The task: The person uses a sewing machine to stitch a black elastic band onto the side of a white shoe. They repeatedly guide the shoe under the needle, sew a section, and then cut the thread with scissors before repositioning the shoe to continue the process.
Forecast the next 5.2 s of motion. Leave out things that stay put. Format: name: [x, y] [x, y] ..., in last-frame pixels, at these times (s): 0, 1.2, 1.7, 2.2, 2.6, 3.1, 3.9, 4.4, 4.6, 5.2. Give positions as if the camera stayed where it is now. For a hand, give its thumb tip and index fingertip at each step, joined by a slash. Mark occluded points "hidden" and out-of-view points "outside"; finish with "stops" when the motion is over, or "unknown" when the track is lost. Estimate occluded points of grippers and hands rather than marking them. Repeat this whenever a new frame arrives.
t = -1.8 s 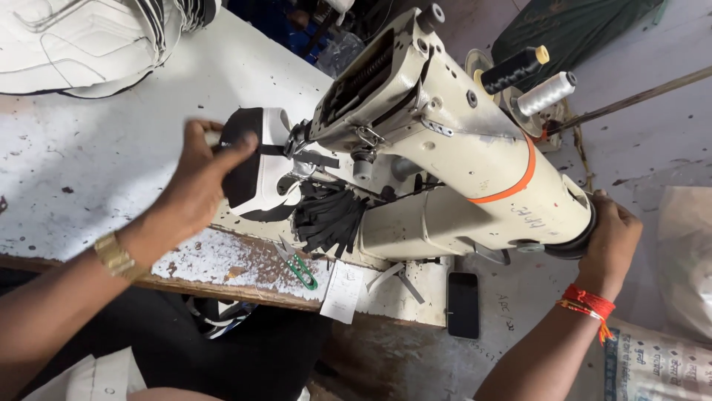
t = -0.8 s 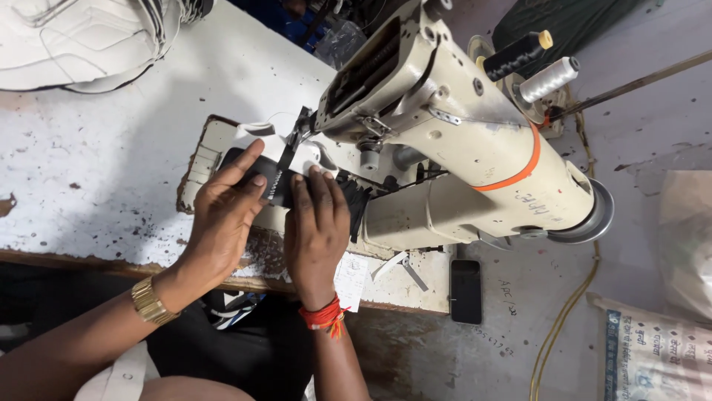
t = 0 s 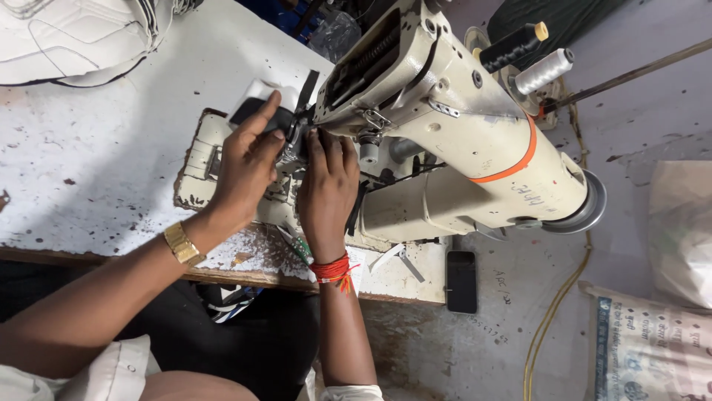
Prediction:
white and black shoe upper: [280, 118] [293, 99] [293, 99] [293, 99] [293, 99] [293, 99] [325, 65] [333, 60] [328, 29] hidden
white and black shoe upper: hidden [139, 195] [254, 258] [287, 177] [283, 164] [275, 155] [278, 149] stops
green thread snips: [298, 245] [298, 245] [298, 245] [298, 245] [298, 245] [298, 245] [370, 198] [336, 221] [324, 228] [294, 248]
black elastic strip: [307, 94] [320, 67] [320, 67] [320, 67] [320, 67] [320, 67] hidden hidden hidden hidden
left hand: [284, 137]/[279, 93] [176, 249]/[176, 239] [249, 269]/[235, 258] [283, 151]/[277, 145] [286, 138]/[277, 135] [283, 116]/[285, 106] [308, 79]/[312, 44] [319, 64]/[308, 32] [308, 34]/[296, 7] [177, 188]/[162, 165]
right hand: [315, 162]/[315, 129] [238, 287]/[235, 245] [279, 268]/[288, 257] [311, 165]/[312, 153] [314, 153]/[316, 141] [337, 142]/[335, 132] [357, 204]/[369, 187] [349, 146]/[339, 125] [358, 151]/[367, 132] [327, 187]/[331, 180]

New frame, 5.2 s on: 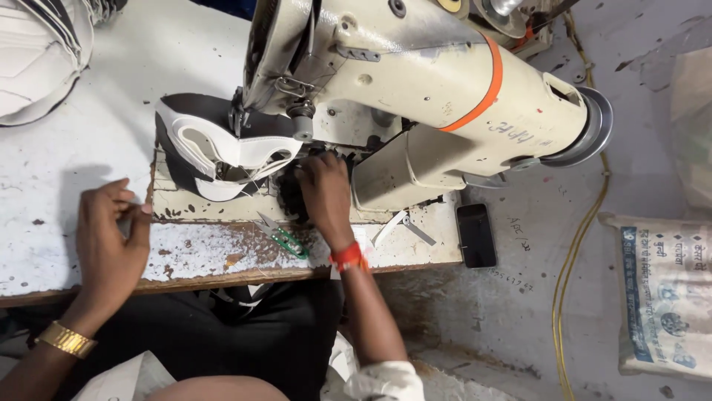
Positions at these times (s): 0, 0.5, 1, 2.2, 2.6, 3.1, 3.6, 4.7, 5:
white and black shoe upper: [225, 147] [225, 147] [225, 147] [219, 159] [213, 156] [212, 158] [210, 156] [193, 150] [194, 155]
black elastic strip: hidden [302, 177] [278, 216] [254, 187] [247, 186] [243, 183] [229, 185] [240, 153] [224, 174]
left hand: [146, 205]/[124, 185] [161, 216]/[152, 201] [271, 235]/[261, 237] [239, 142]/[223, 100] [238, 139]/[231, 106] [242, 139]/[236, 108] [236, 142]/[239, 113] [227, 135]/[235, 103] [223, 135]/[236, 103]
right hand: [301, 173]/[304, 165] [309, 181]/[310, 174] [290, 210]/[301, 188] [267, 177]/[251, 147] [253, 171]/[239, 144] [247, 168]/[231, 143] [245, 189]/[231, 144] [242, 161]/[229, 142] [238, 184]/[215, 154]

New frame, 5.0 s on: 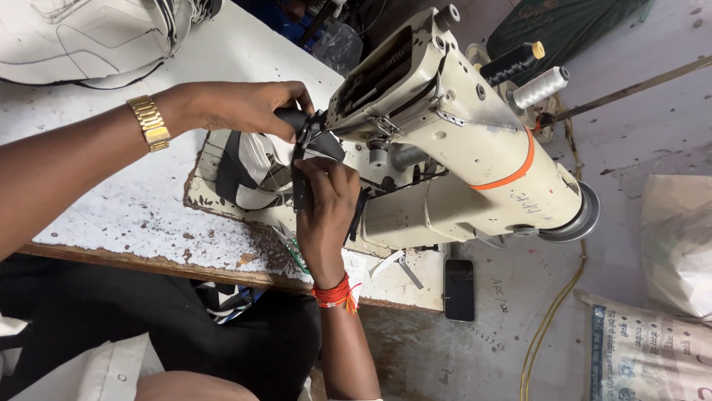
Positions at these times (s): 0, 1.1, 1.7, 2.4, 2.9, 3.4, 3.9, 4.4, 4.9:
white and black shoe upper: [273, 156] [268, 143] [269, 141] [270, 146] [262, 158] [276, 163] [277, 164] [279, 161] [282, 171]
black elastic strip: [298, 178] [291, 157] [292, 154] [298, 152] [304, 152] [304, 153] [301, 146] [306, 146] [298, 150]
left hand: [295, 144]/[308, 119] [292, 124]/[307, 99] [292, 122]/[305, 99] [292, 122]/[304, 96] [273, 130]/[257, 100] [267, 151]/[238, 121] [268, 149]/[238, 128] [271, 150]/[242, 125] [262, 148]/[272, 138]
right hand: [306, 190]/[299, 161] [286, 189]/[297, 149] [290, 187]/[299, 149] [289, 190]/[300, 151] [336, 219]/[357, 189] [568, 228]/[584, 220] [588, 187]/[573, 191] [522, 247]/[515, 234] [477, 247]/[505, 242]

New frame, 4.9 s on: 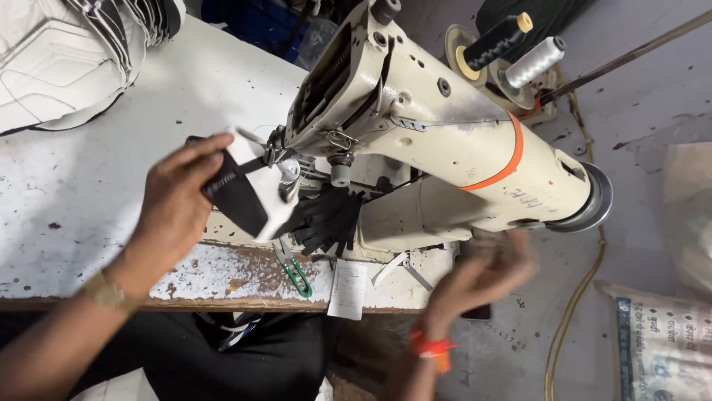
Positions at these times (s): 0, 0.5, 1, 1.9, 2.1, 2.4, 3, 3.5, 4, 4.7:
white and black shoe upper: [247, 187] [237, 187] [235, 161] [235, 139] stops
white and black shoe upper: hidden hidden hidden outside outside outside outside [215, 272] [253, 204] [253, 179]
black elastic strip: [258, 163] [251, 166] [254, 140] [259, 97] stops
left hand: [227, 164]/[237, 152] [227, 210]/[229, 174] [236, 178]/[235, 140] outside outside outside [38, 206]/[39, 208] [200, 314]/[186, 298] [247, 183]/[239, 176] [248, 146]/[243, 136]
right hand: [477, 241]/[506, 232] [274, 219]/[272, 193] [279, 194]/[274, 163] [282, 275]/[285, 254] [287, 276]/[290, 257] [291, 277]/[295, 256] [283, 291]/[285, 266] [231, 321]/[248, 302] [281, 200]/[282, 182] [289, 160]/[290, 144]

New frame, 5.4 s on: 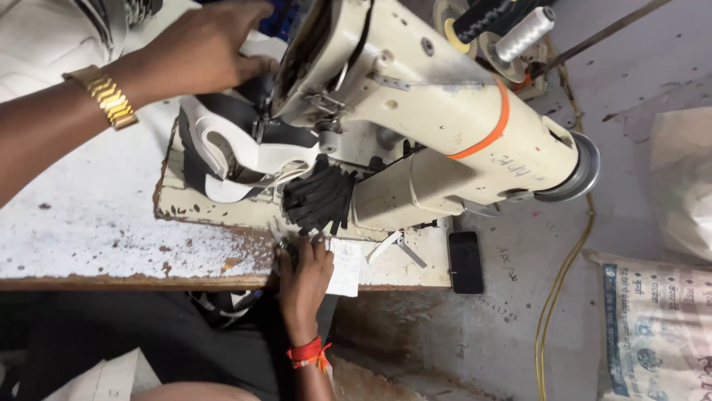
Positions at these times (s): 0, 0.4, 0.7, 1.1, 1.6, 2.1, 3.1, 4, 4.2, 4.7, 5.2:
white and black shoe upper: [263, 56] [279, 73] [274, 68] [265, 45] hidden hidden hidden hidden hidden hidden hidden
green thread snips: [285, 244] [360, 221] [339, 226] [312, 231] [283, 238] [288, 257] stops
black elastic strip: hidden hidden hidden hidden hidden hidden hidden hidden hidden [323, 228] [285, 253]
left hand: [268, 73]/[261, 20] [277, 81]/[264, 53] [267, 78]/[256, 51] [271, 58]/[250, 39] [145, 135]/[114, 107] [152, 205]/[139, 185] [159, 209]/[146, 194] [153, 211]/[141, 194] [152, 211]/[141, 194] [163, 217]/[154, 204] [289, 250]/[281, 253]
right hand: [284, 251]/[295, 243] [345, 220]/[358, 206] [354, 148]/[347, 124] [325, 146]/[328, 144] [295, 249]/[307, 228] [306, 170]/[303, 159] [333, 231]/[328, 213] [326, 231]/[325, 218] [322, 230]/[322, 217] [329, 228]/[329, 215] [317, 230]/[334, 212]

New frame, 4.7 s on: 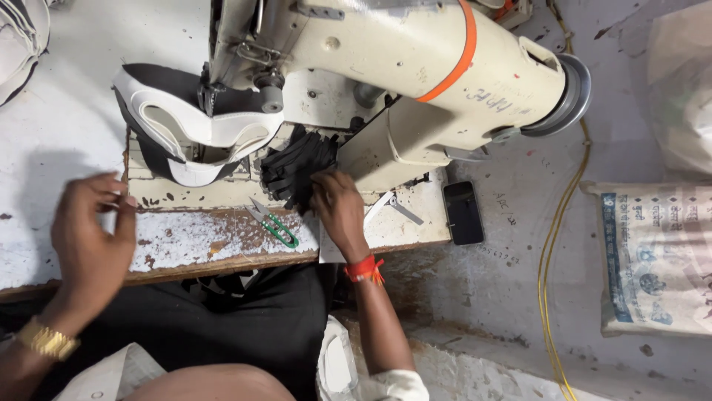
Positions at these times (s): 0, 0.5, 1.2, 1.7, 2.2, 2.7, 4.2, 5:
white and black shoe upper: [196, 126] [196, 126] [201, 143] [198, 146] [196, 145] [196, 145] [180, 139] [180, 136]
black elastic strip: [307, 195] [258, 222] [225, 179] [220, 175] [215, 175] [215, 175] [222, 142] [185, 161]
left hand: [135, 201]/[121, 188] [261, 218]/[255, 222] [197, 118]/[195, 82] [211, 124]/[196, 87] [209, 121]/[199, 91] [210, 121]/[203, 86] [198, 114]/[206, 90] [194, 115]/[205, 84]
right hand: [314, 194]/[312, 180] [289, 195]/[305, 173] [231, 153]/[217, 126] [232, 159]/[217, 129] [222, 154]/[211, 126] [226, 154]/[211, 123] [214, 142]/[206, 122] [198, 164]/[189, 131]

